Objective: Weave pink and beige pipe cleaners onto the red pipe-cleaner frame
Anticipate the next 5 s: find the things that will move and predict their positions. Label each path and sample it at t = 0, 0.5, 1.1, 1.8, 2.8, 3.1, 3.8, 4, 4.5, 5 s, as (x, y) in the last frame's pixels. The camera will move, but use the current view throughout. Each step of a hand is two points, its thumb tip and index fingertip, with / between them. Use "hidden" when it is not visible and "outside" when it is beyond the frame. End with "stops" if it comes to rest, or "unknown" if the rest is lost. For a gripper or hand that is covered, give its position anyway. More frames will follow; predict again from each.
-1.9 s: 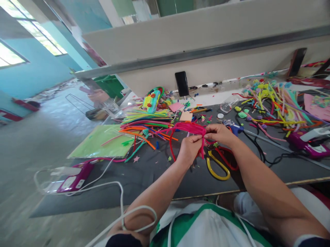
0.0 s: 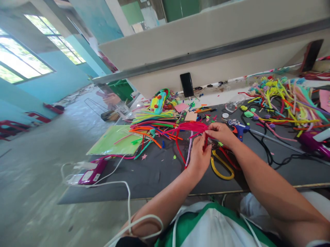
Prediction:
red pipe-cleaner frame with pink weave: (192, 129) (193, 131) (194, 134) (193, 135) (200, 121) (204, 121) (200, 124) (200, 124) (211, 132) (209, 132)
left hand: (210, 146)/(206, 133) (209, 139)/(207, 138) (206, 140)/(204, 139) (200, 140)/(202, 139) (184, 128)/(183, 121) (192, 123)/(194, 122) (187, 126)/(190, 128) (188, 126)/(190, 128) (198, 132)/(201, 136) (199, 133)/(202, 137)
right hand: (205, 132)/(208, 133) (204, 135)/(206, 135) (205, 144)/(204, 140) (207, 142)/(205, 145) (215, 122)/(214, 125) (221, 117)/(217, 120) (211, 125)/(208, 126) (212, 126)/(208, 126) (214, 130)/(211, 127) (210, 134)/(212, 134)

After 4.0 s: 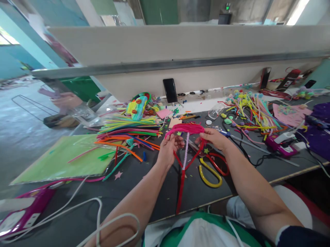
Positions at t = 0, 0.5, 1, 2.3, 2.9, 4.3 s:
red pipe-cleaner frame with pink weave: (188, 132) (199, 141) (197, 141) (199, 142) (199, 143) (199, 148)
left hand: (176, 135)/(177, 137) (187, 142)/(190, 145) (187, 142)/(191, 146) (190, 146)/(190, 141) (170, 133)/(183, 137) (180, 136)/(180, 139)
right hand: (200, 134)/(196, 134) (203, 138)/(199, 135) (198, 143)/(200, 143) (199, 144)/(195, 142) (197, 143)/(196, 143) (197, 149)/(198, 150)

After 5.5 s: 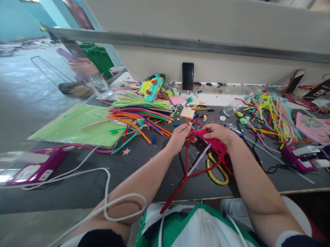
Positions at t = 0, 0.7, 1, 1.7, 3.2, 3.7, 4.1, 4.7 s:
red pipe-cleaner frame with pink weave: (209, 143) (210, 144) (211, 144) (212, 145) (211, 146) (215, 148) stops
left hand: (193, 127)/(193, 130) (193, 127)/(194, 129) (194, 127)/(194, 129) (196, 129)/(194, 132) (202, 136)/(204, 139) (199, 132)/(197, 137) (200, 136)/(200, 143) (202, 141)/(197, 145)
right hand: (203, 138)/(203, 134) (201, 134)/(200, 134) (198, 132)/(199, 135) (199, 133)/(200, 134) (199, 136)/(199, 138) (203, 137)/(202, 139) stops

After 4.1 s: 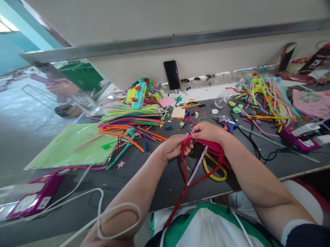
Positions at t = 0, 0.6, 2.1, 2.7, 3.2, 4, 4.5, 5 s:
red pipe-cleaner frame with pink weave: (207, 145) (207, 147) (206, 149) (208, 147) (208, 149) (208, 152) (208, 153) (210, 151)
left hand: (190, 135)/(192, 142) (192, 140)/(189, 145) (192, 145)/(189, 148) (196, 147)/(195, 146) (190, 142)/(190, 147) (190, 142)/(189, 147) (192, 141)/(185, 145) (192, 143)/(191, 143)
right hand: (193, 136)/(193, 139) (194, 138)/(192, 140) (192, 138)/(194, 141) (192, 137)/(194, 141) (194, 141)/(194, 142) (195, 145)/(193, 145) (195, 146)/(193, 147) (197, 144)/(195, 144)

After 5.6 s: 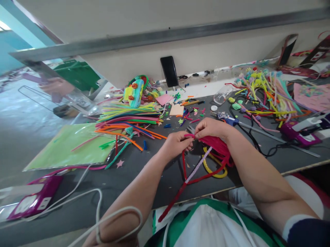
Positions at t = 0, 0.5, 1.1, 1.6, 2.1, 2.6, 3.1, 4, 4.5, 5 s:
red pipe-cleaner frame with pink weave: (211, 145) (210, 147) (209, 150) (210, 152) (211, 150) (212, 150) (207, 142) (207, 144) (208, 145) (180, 110)
left hand: (195, 140)/(193, 141) (191, 139)/(191, 139) (193, 144)/(190, 148) (190, 149)/(191, 150) (197, 145)/(195, 150) (197, 143)/(192, 148) (192, 135)/(192, 135) (194, 137)/(192, 138) (195, 139)/(192, 141) (168, 120)/(166, 123)
right hand: (197, 138)/(195, 139) (196, 141)/(196, 142) (195, 145)/(194, 146) (196, 145)/(194, 147) (196, 143)/(196, 145) (195, 143)/(197, 143) (198, 129)/(201, 134) (198, 137)/(197, 138) (198, 138)/(199, 139) (214, 98)/(201, 103)

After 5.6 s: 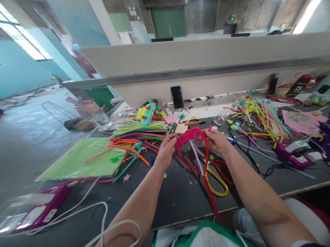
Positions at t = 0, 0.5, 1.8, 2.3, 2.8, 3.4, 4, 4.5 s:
red pipe-cleaner frame with pink weave: (191, 137) (189, 144) (194, 145) (195, 144) (194, 144) (201, 135) (197, 134) (194, 135)
left hand: (177, 139)/(177, 136) (183, 143)/(186, 140) (190, 153)/(190, 144) (190, 150)/(191, 150) (192, 149)/(192, 151) (188, 145)/(191, 143) (183, 142)/(186, 142) (180, 142)/(183, 141)
right hand: (205, 132)/(201, 132) (200, 138)/(198, 133) (201, 136)/(198, 134) (202, 134)/(201, 133) (202, 135)/(199, 133) (211, 127)/(209, 127) (210, 127)/(206, 129) (207, 131)/(203, 132)

